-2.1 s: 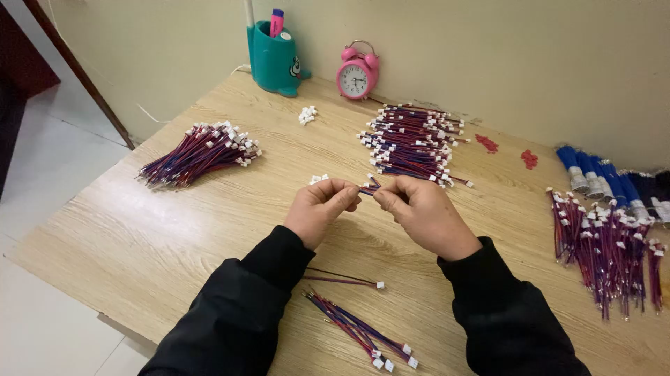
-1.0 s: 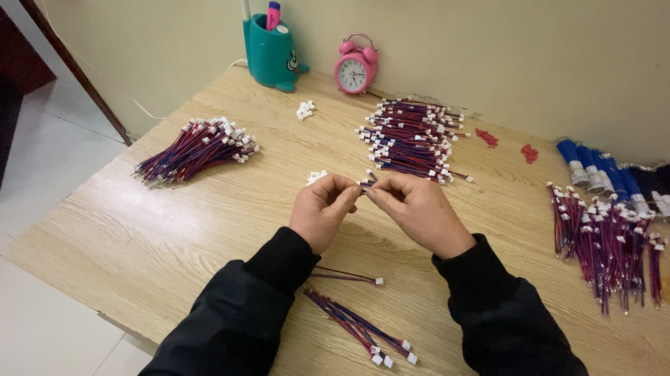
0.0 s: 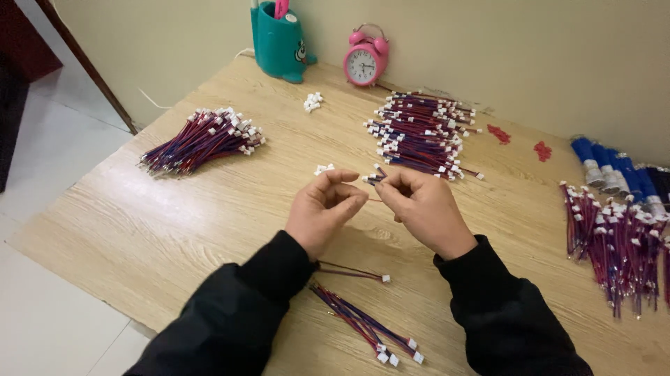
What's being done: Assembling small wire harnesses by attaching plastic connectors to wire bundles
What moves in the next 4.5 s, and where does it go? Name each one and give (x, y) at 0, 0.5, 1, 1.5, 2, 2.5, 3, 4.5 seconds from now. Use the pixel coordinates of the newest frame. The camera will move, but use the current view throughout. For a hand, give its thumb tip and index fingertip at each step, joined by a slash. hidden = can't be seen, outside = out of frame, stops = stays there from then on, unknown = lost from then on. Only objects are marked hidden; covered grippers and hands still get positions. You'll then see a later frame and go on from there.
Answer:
red, blue and black wire harness: (378, 188) (375, 204) (378, 202) (377, 202) (377, 204) (376, 205) (376, 207) (374, 198)
left hand: (365, 202)/(357, 176) (328, 174)/(329, 167) (327, 183)/(336, 178) (347, 198)/(345, 192) (357, 198)/(354, 187) (355, 198)/(359, 189) (358, 200)/(359, 190) (355, 194)/(357, 185)
right hand: (380, 189)/(379, 193) (376, 202)/(376, 203) (382, 200)/(379, 201) (381, 200)/(379, 202) (381, 202)/(377, 204) (379, 203)/(379, 205) (377, 206)/(380, 209) (369, 202)/(366, 199)

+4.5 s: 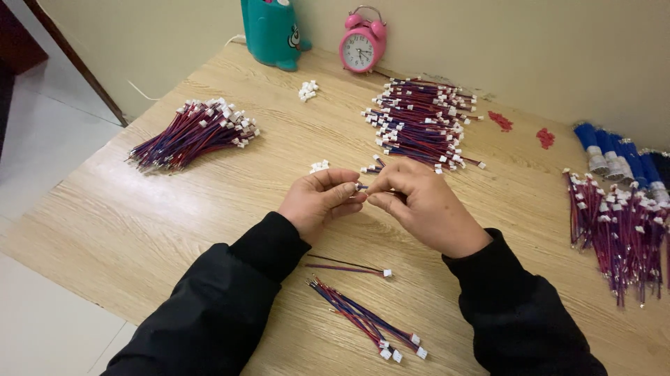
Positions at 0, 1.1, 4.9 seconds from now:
red, blue and black wire harness: (375, 191) (374, 186) (406, 170)
red, blue and black wire harness: (348, 266) (348, 266) (374, 191)
left hand: (355, 187)/(356, 178) (355, 186)/(359, 180) (376, 188)/(374, 189)

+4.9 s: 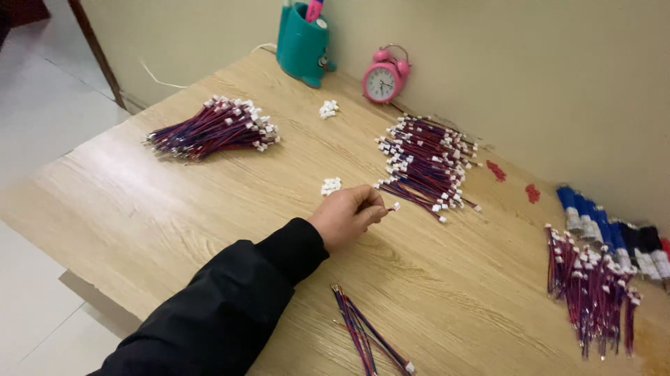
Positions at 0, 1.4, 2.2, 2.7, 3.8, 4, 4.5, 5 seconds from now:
red, blue and black wire harness: (384, 211) (390, 218) (402, 216) (411, 206) (404, 210) (402, 213) stops
left hand: (384, 209)/(382, 209) (380, 217)/(378, 219) (385, 215)/(388, 217) (369, 205)/(372, 206) (384, 211)/(385, 205) (384, 211)/(382, 206) (387, 208)/(383, 206) (386, 205)/(381, 203)

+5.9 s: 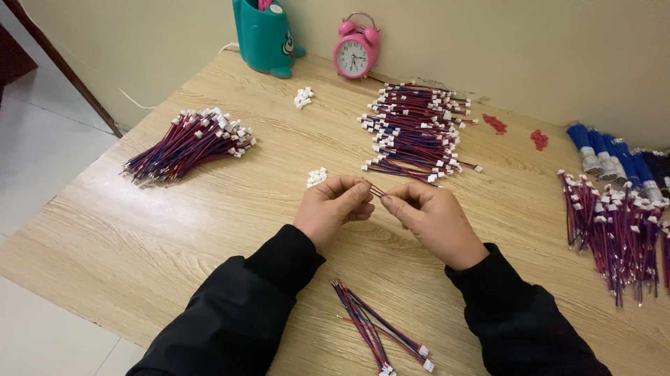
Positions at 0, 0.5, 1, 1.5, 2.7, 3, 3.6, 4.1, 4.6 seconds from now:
left hand: (367, 187)/(367, 187) (363, 184)/(365, 183) (344, 172)/(347, 172) (344, 174)/(344, 174) (362, 184)/(364, 183) (360, 184)/(362, 183) (359, 183)/(361, 184) (359, 185)/(359, 189) (327, 181)/(330, 171)
right hand: (385, 200)/(382, 197) (388, 201)/(385, 199) (403, 203)/(396, 199) (415, 195)/(408, 188) (376, 186)/(374, 178) (373, 189)/(369, 186) (377, 192)/(375, 193) (373, 196)/(372, 194) (382, 195)/(380, 194)

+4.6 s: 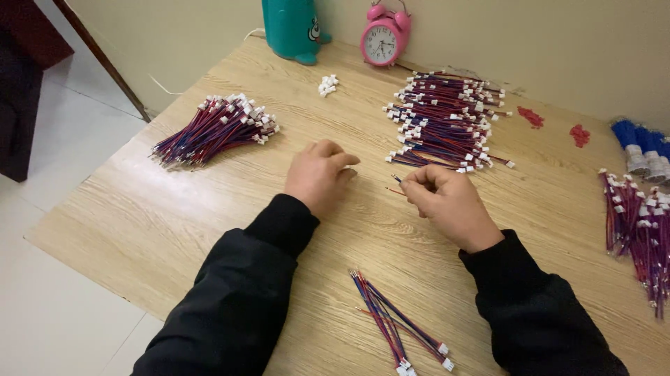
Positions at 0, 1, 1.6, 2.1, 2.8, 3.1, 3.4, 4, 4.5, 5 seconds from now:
red, blue and black wire harness: (403, 187) (397, 192) stops
left hand: (350, 171)/(353, 160) (377, 181)/(375, 175) (384, 189)/(386, 184) (382, 187)/(384, 186) (380, 186)/(383, 185) (379, 187)/(381, 182) stops

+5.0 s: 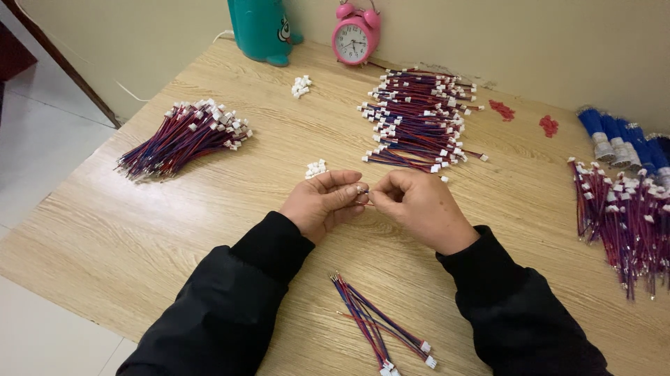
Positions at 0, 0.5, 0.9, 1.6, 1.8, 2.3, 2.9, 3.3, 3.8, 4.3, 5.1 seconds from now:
right hand: (374, 197)/(374, 197) (374, 198)/(379, 198) (376, 200)/(382, 201) (375, 197)/(377, 197) (374, 197)/(377, 198) (374, 197)/(372, 195) (370, 189)/(367, 183) (363, 194)/(363, 193) (370, 191)/(369, 192) (373, 189)/(375, 193) (366, 186)/(370, 191)

